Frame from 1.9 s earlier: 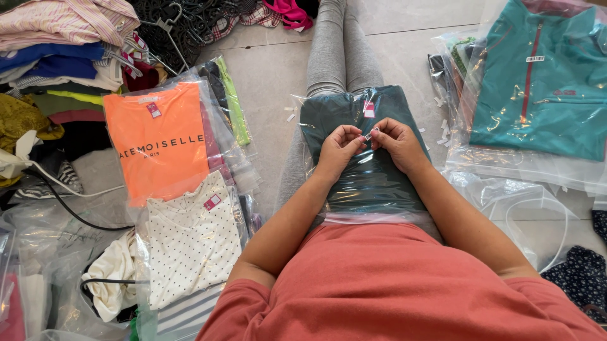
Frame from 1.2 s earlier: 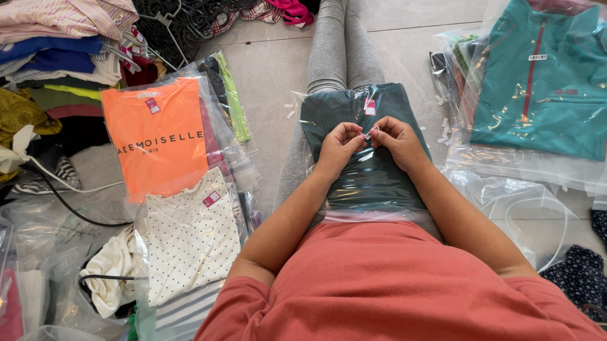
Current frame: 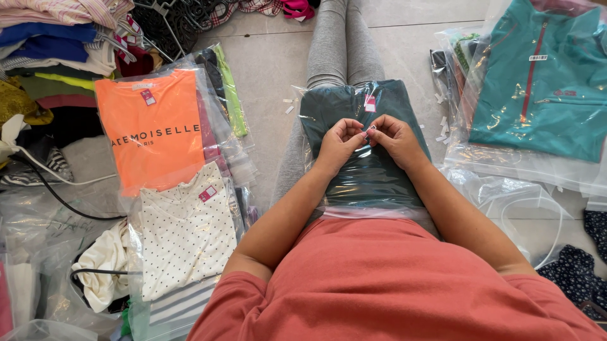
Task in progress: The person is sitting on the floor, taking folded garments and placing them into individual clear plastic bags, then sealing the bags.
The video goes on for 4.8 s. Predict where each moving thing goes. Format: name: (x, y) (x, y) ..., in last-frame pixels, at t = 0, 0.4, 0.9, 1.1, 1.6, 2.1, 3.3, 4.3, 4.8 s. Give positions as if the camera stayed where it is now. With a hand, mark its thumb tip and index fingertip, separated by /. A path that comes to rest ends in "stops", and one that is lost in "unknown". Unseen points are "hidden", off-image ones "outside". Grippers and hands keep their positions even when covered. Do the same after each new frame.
right hand: (369, 130)/(370, 129) (370, 128)/(371, 128) (374, 126)/(375, 126) (377, 123)/(378, 123) (378, 122)/(381, 120) (374, 125)/(380, 122) (373, 124)/(380, 120) (373, 124)/(379, 120) (369, 129)/(376, 124)

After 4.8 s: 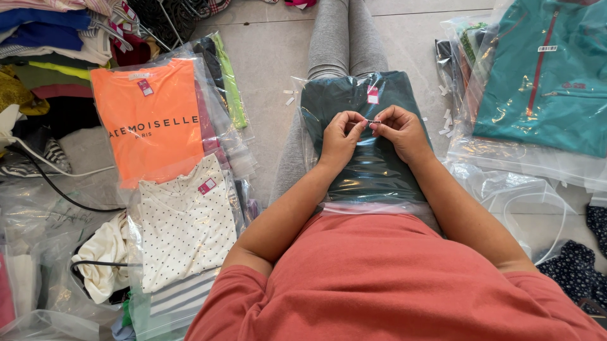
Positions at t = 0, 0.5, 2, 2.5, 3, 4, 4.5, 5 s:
small white sticker backing strip: hidden hidden hidden hidden hidden (403, 100) (417, 111) (435, 106)
left hand: (365, 122)/(364, 122) (363, 123)/(364, 124) (362, 126)/(363, 126) (363, 127)/(363, 126) (365, 128)/(363, 124) (358, 121)/(356, 115) (349, 118)/(352, 112) (351, 119)/(355, 114)
right hand: (371, 126)/(378, 121) (375, 123)/(371, 117) (366, 133)/(367, 116) (368, 130)/(369, 115) (368, 132)/(369, 116) (412, 102)/(412, 100) (407, 106)/(421, 93) (372, 119)/(374, 117)

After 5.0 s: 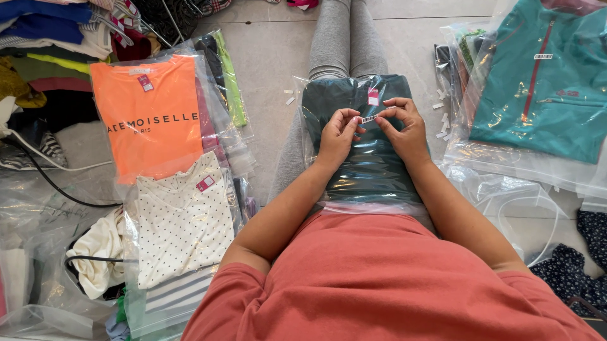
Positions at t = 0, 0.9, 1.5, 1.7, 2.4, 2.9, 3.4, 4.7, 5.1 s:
small white barcode sticker: (368, 118) (382, 123) (372, 125) (372, 126) (383, 111) (379, 116) (370, 125) stops
left hand: (354, 119)/(358, 114) (362, 130)/(369, 105) (370, 148)/(356, 108) (370, 148)/(355, 108) (372, 150)/(352, 109) (372, 151)/(361, 135) (372, 150)/(356, 143) stops
right hand: (376, 119)/(377, 117) (391, 117)/(389, 121) (384, 127)/(382, 126) (383, 127)/(381, 127) (386, 124)/(392, 115) (384, 130)/(388, 118) (383, 131)/(378, 128) (379, 133)/(377, 130) (378, 132)/(376, 130)

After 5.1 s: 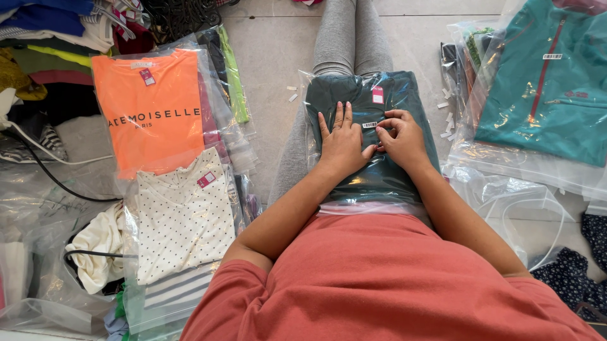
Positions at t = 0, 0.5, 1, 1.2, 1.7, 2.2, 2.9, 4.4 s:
left hand: (372, 148)/(357, 142) (374, 146)/(371, 121) (374, 145)/(369, 121) (375, 146)/(369, 123) (372, 150)/(366, 129) (373, 143)/(364, 125) (362, 143)/(359, 132) (364, 142)/(361, 134)
right hand: (380, 131)/(378, 128) (380, 130)/(378, 129) (386, 130)/(376, 124) (384, 132)/(372, 125) (378, 141)/(371, 125) (395, 129)/(385, 110) (381, 135)/(368, 131) (389, 136)/(375, 131)

